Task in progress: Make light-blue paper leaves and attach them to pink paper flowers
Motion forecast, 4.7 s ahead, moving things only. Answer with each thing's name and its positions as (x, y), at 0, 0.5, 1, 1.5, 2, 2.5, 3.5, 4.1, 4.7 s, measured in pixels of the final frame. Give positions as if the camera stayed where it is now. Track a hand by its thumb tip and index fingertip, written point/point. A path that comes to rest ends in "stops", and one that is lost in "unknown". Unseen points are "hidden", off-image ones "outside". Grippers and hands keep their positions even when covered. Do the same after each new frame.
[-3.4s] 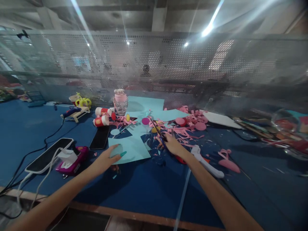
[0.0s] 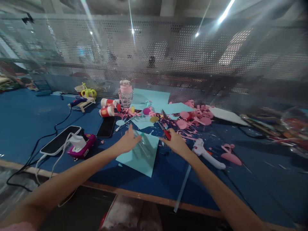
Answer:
red utility knife: (166, 133) (161, 137) (164, 135) (138, 121) (142, 116) (163, 133) stops
clear plastic ruler: (143, 147) (142, 141) (143, 140) (142, 141) (144, 140) (145, 140) (145, 141) (146, 139) (146, 137)
left hand: (141, 135)/(135, 124) (145, 164)/(148, 146) (152, 168)/(154, 146) (153, 169)/(156, 148) (153, 167)/(150, 142) (155, 169)/(156, 148) (157, 161)/(156, 143) (155, 164)/(156, 142) (151, 157)/(162, 147)
right hand: (160, 137)/(165, 133) (155, 144)/(156, 132) (158, 142)/(159, 133) (132, 130)/(139, 122) (139, 119)/(145, 117) (158, 140)/(165, 136) (158, 137)/(165, 138) stops

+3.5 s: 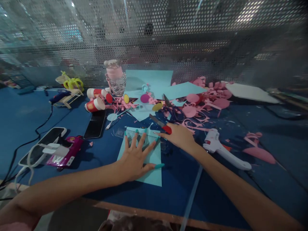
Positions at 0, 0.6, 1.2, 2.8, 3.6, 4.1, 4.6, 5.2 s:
red utility knife: (165, 127) (165, 126) (166, 126) (175, 122) (185, 118) (158, 120) (143, 129) (139, 129)
left hand: (156, 165)/(155, 141) (154, 170)/(154, 140) (148, 163)/(162, 147) unknown
right hand: (158, 132)/(167, 132) (159, 131)/(169, 127) (161, 131)/(169, 129) (168, 124)/(176, 127) (178, 118)/(178, 119) (161, 123)/(155, 120) (144, 129)/(137, 124) (142, 130)/(131, 127)

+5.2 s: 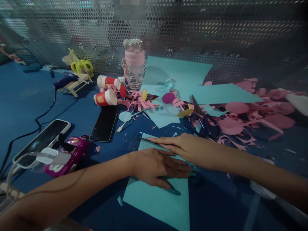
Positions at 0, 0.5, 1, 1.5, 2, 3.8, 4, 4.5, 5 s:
light-blue paper sheet: (159, 181) (162, 180) (166, 180) (169, 181) (178, 190) outside outside outside outside
red utility knife: (162, 145) (166, 145) (170, 145) (173, 146) (188, 154) hidden (294, 189) outside outside
clear plastic ruler: (160, 152) (162, 152) (164, 152) (165, 153) (170, 155) (198, 194) (200, 220) (188, 217) (175, 213)
light-blue paper strip: hidden hidden hidden hidden hidden (181, 152) (181, 152) (181, 152) (205, 134)
left hand: (174, 192)/(192, 177) (174, 192)/(192, 177) (176, 192)/(192, 176) (176, 192)/(191, 176) (176, 193)/(194, 178) (176, 199)/(198, 185) (173, 199)/(196, 186) (163, 151)/(179, 134) (187, 126)/(173, 83)
right hand: (167, 148)/(150, 139) (168, 149)/(152, 140) (167, 146)/(151, 140) (176, 149)/(154, 140) (188, 152)/(163, 143) (245, 165)/(225, 143) (233, 157)/(221, 131) (187, 156)/(182, 134) (213, 131)/(207, 118)

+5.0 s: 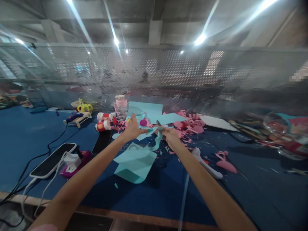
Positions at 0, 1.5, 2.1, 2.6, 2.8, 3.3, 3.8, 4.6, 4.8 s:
light-blue paper strip: (153, 132) (151, 140) (147, 128) (150, 132) (150, 129) (144, 138) (151, 121) (151, 130) (151, 129)
left hand: (148, 131)/(140, 114) (147, 139)/(153, 129) (148, 133)/(149, 136) (146, 130)/(145, 138) (148, 131)/(146, 137) (150, 143)/(152, 127) (146, 129)/(147, 137) (148, 132)/(145, 136) (148, 130)/(144, 135)
right hand: (159, 132)/(156, 127) (157, 133)/(157, 130) (160, 129)/(159, 135) (153, 132)/(155, 138) (150, 135)/(153, 139) (160, 135)/(166, 134) (158, 129)/(158, 135) (148, 139)/(148, 138) (153, 136)/(162, 125)

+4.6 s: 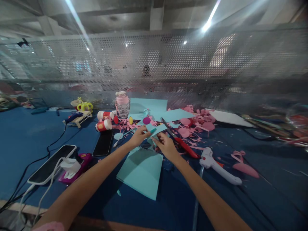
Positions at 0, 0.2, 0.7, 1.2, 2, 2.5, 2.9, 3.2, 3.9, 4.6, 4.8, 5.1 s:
light-blue paper strip: (156, 130) (155, 129) (152, 134) (153, 134) (158, 132) (158, 140) (157, 138) (158, 134) (152, 135) (147, 134) (145, 134) (143, 135)
left hand: (153, 132)/(150, 136) (152, 130)/(148, 135) (152, 132)/(152, 135) (149, 128)/(148, 129) (154, 134)/(154, 137) (152, 136)/(153, 139) (152, 134)/(151, 137) (149, 130)/(148, 133) (147, 128)/(147, 130) (140, 122)/(141, 124) (140, 121)/(141, 123) (137, 120)/(139, 121)
right hand: (152, 140)/(153, 138) (158, 136)/(168, 124) (156, 134)/(155, 134) (156, 135)/(159, 137) (157, 135)/(160, 138) (164, 130)/(162, 132) (164, 129)/(167, 138) unknown

